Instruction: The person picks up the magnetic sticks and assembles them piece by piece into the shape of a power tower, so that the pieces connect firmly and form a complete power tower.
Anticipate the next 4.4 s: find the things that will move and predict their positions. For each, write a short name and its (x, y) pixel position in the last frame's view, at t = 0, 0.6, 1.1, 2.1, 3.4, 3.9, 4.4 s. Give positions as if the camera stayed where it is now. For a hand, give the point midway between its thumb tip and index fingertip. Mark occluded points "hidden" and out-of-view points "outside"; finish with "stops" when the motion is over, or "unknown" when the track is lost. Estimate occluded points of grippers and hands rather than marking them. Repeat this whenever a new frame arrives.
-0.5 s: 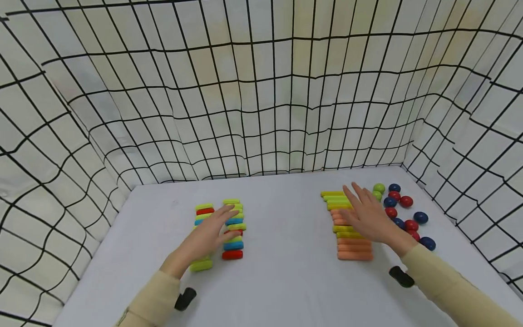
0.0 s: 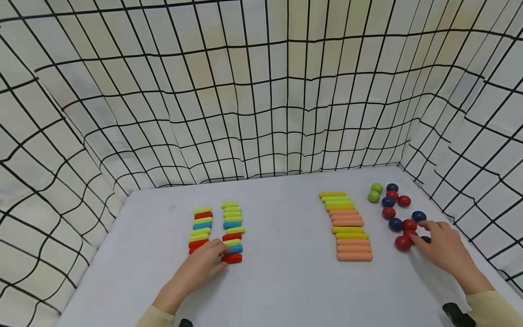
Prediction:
short red magnetic stick: (232, 259) (233, 260) (253, 234) (296, 248) (291, 235) (285, 240) (286, 256)
dark blue magnetic ball: (426, 240) (425, 242) (420, 218) (303, 228) (278, 222) (269, 228) (274, 243)
red magnetic ball: (403, 243) (403, 243) (403, 243) (403, 243) (311, 241) (296, 250) (299, 271)
left hand: (221, 261) (223, 264) (242, 236) (287, 231) (271, 221) (265, 227) (251, 241)
right hand: (405, 230) (417, 241) (405, 222) (315, 223) (300, 238) (284, 247) (277, 258)

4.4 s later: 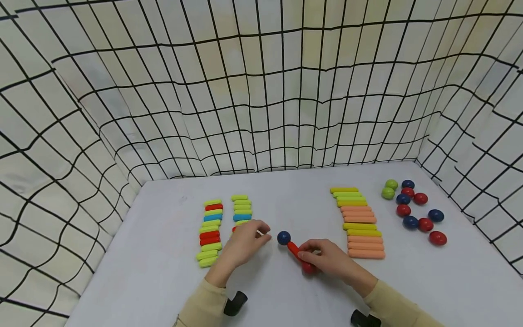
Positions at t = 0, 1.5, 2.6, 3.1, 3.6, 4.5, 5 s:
short red magnetic stick: (295, 251) (292, 258) (284, 257) (286, 261) (292, 272) (296, 262) (297, 263)
dark blue magnetic ball: (284, 238) (276, 258) (270, 250) (271, 255) (276, 264) stops
red magnetic ball: (309, 267) hidden (300, 265) (302, 269) (309, 280) (311, 258) (313, 259)
red magnetic ball: (438, 238) (438, 238) (435, 237) (436, 233) (330, 224) (277, 228) (279, 230)
left hand: (260, 235) (271, 242) (268, 236) (271, 239) (276, 250) (270, 249) (238, 234)
right hand: (287, 253) (285, 256) (436, 228) (425, 231) (321, 222) (295, 250) (296, 259)

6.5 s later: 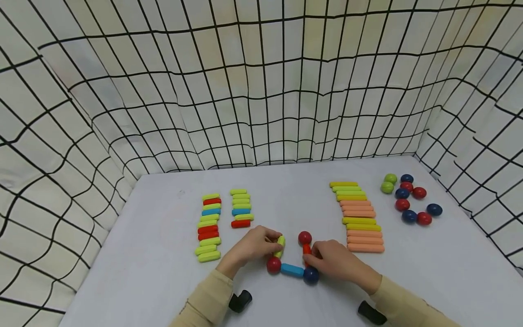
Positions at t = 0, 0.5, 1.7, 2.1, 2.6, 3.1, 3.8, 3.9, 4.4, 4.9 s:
short red magnetic stick: (307, 253) (309, 256) (311, 256) (312, 258) (307, 249) (305, 240) (300, 224) (299, 222) (298, 217) (299, 222)
dark blue magnetic ball: (311, 275) (311, 275) (312, 276) (314, 277) (309, 268) (306, 258) (304, 239) (302, 236) (299, 232) (293, 236)
red magnetic ball: (305, 239) (306, 238) (309, 239) (309, 240) (304, 231) (303, 223) (297, 209) (297, 208) (296, 204) (305, 210)
short blue magnetic stick: (293, 271) (293, 271) (294, 269) (297, 269) (293, 260) (291, 249) (288, 233) (287, 231) (285, 226) (283, 222)
red magnetic ball: (274, 265) (275, 267) (277, 264) (280, 262) (279, 254) (275, 240) (273, 227) (272, 224) (271, 220) (275, 210)
short lime magnetic stick: (279, 247) (280, 248) (285, 246) (290, 244) (292, 238) (289, 231) (285, 217) (285, 215) (284, 212) (290, 210)
short red magnetic stick: (241, 223) (241, 223) (241, 223) (241, 223) (241, 223) (241, 223) (255, 217) (263, 213) (272, 208) (277, 200)
left hand: (272, 242) (270, 250) (275, 245) (279, 243) (280, 238) (260, 219) (247, 220) (255, 214) (255, 208) (235, 219)
right hand: (298, 260) (384, 211) (345, 219) (299, 238) (293, 229) (296, 225) (293, 244) (291, 241) (289, 236) (291, 219)

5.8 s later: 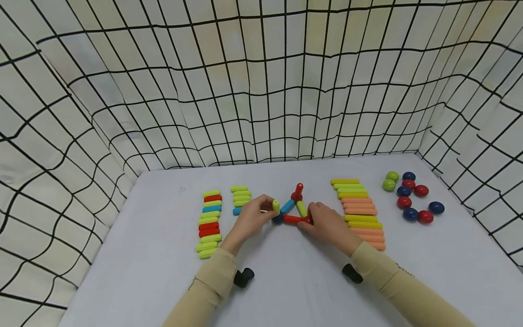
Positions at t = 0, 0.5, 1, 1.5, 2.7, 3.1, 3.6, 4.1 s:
short red magnetic stick: (294, 220) (286, 215) (288, 217) hidden (291, 230) stops
dark blue magnetic ball: (278, 219) (277, 207) (277, 207) hidden (277, 224) stops
red magnetic ball: (300, 220) (297, 227) (298, 228) (287, 233) (306, 239) stops
red magnetic ball: (296, 197) (307, 202) (307, 202) (306, 208) (302, 208) stops
short lime magnetic stick: (302, 209) (303, 212) (303, 214) (297, 220) (303, 217) stops
short red magnetic stick: (298, 189) (309, 194) (308, 194) (308, 202) (306, 200) stops
short lime magnetic stick: (276, 207) (277, 197) (277, 196) (276, 195) (275, 213) stops
short blue magnetic stick: (238, 211) (246, 216) (253, 221) (285, 218) (306, 227) stops
dark blue magnetic ball: (410, 214) (410, 214) (410, 214) (410, 214) hidden (410, 212) (334, 192) (303, 190)
left hand: (267, 208) (239, 210) (245, 221) (276, 217) (268, 217) stops
right hand: (294, 222) (292, 224) (299, 201) (295, 210) (396, 208) (396, 211) (325, 192) (293, 190)

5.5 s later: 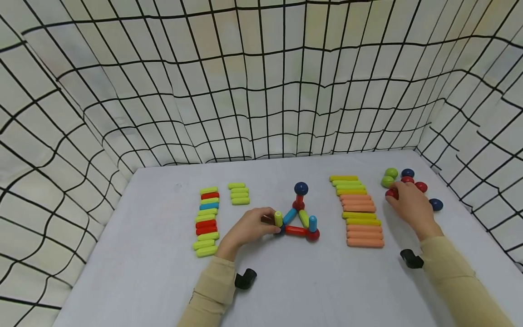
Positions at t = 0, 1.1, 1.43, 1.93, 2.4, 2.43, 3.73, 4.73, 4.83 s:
short red magnetic stick: (296, 232) (303, 233) (304, 233) (310, 221) stops
dark blue magnetic ball: (279, 230) (287, 235) (287, 236) (302, 238) (305, 235) (305, 235) (314, 239) stops
red magnetic ball: (312, 234) (320, 233) (320, 233) (315, 210) (315, 208) (315, 208) (309, 208) stops
short blue magnetic stick: (289, 217) (293, 219) (293, 219) (292, 220) (293, 221) (293, 221) (299, 231) stops
red magnetic ball: (298, 205) (298, 207) (298, 207) (284, 210) (284, 210) (284, 210) (284, 222) stops
short lime magnetic stick: (304, 218) (308, 219) (308, 219) (299, 210) (299, 209) (299, 209) (297, 215) stops
short red magnetic stick: (300, 198) (299, 200) (299, 200) (285, 201) (285, 201) (285, 201) (285, 215) stops
short lime magnetic stick: (279, 219) (285, 225) (286, 226) (302, 228) (306, 226) (306, 226) (316, 233) stops
short blue magnetic stick: (313, 223) (321, 224) (321, 225) (316, 201) (315, 198) (315, 198) (309, 200) stops
dark blue magnetic ball: (301, 188) (300, 190) (301, 190) (286, 191) (286, 191) (286, 191) (286, 205) stops
red magnetic ball: (391, 194) (324, 212) (324, 213) (317, 189) (316, 187) (316, 187) (309, 189) stops
red magnetic ball: (425, 216) (425, 216) (425, 216) (425, 216) hidden hidden (319, 223) stops
left hand: (271, 224) (276, 232) (276, 232) (283, 234) (266, 204) (267, 204) (273, 219) (251, 207) (263, 214)
right hand: (374, 193) (312, 212) (314, 231) (315, 214) (402, 211) (402, 211) (307, 224) (326, 236) (335, 239)

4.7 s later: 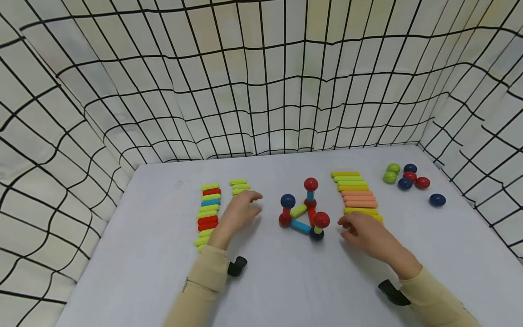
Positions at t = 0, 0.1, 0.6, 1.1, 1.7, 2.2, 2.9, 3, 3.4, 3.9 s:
short red magnetic stick: (311, 215) (311, 215) (311, 215) (311, 215) (311, 215) (309, 211) (305, 205) (298, 202) stops
dark blue magnetic ball: (316, 234) (316, 234) (316, 234) (316, 234) (316, 234) (316, 234) (320, 214) (318, 203) (317, 198) (315, 198)
red magnetic ball: (311, 203) (311, 203) (311, 203) (311, 203) (311, 203) (302, 201) (292, 198) (286, 202) (286, 204) (287, 212)
short blue magnetic stick: (301, 226) (301, 226) (301, 226) (301, 226) (301, 226) (301, 226) (306, 220) (313, 214) hidden hidden
red magnetic ball: (284, 220) (284, 220) (284, 220) (284, 220) (284, 220) (284, 220) (292, 227) (302, 227) (310, 225) (315, 228)
short red magnetic stick: (286, 211) (286, 211) (286, 211) (286, 211) (286, 211) (286, 211) (293, 218) (304, 219) (312, 217) (317, 219)
short lime magnetic stick: (318, 230) (318, 230) (318, 230) (318, 230) (318, 230) (318, 230) (323, 207) (320, 194) (319, 190) (317, 190)
short blue magnetic stick: (311, 195) (311, 195) (311, 195) (311, 195) (311, 195) (303, 194) (292, 192) (287, 195) (287, 197) (288, 204)
dark blue magnetic ball: (288, 201) (288, 201) (288, 201) (288, 201) (288, 201) (288, 201) (294, 207) (306, 207) (313, 206) (318, 208)
red magnetic ball: (311, 184) (311, 184) (311, 184) (311, 184) (311, 184) (311, 184) (293, 181) (287, 185) (288, 187) (289, 193)
red magnetic ball: (321, 220) (321, 220) (321, 220) (321, 220) (321, 220) (321, 220) (328, 197) (325, 184) (323, 179) (321, 179)
long peach magnetic stick: hidden hidden (349, 232) (323, 202) (315, 203) (313, 208) (307, 197) stops
left hand: (253, 203) (265, 210) (278, 218) (277, 219) (277, 218) (277, 219) (280, 224) (284, 227) (274, 203) (278, 209)
right hand: (328, 232) (337, 235) (337, 233) (311, 199) (306, 198) (306, 206) (314, 217) (315, 212) (344, 225) (345, 231)

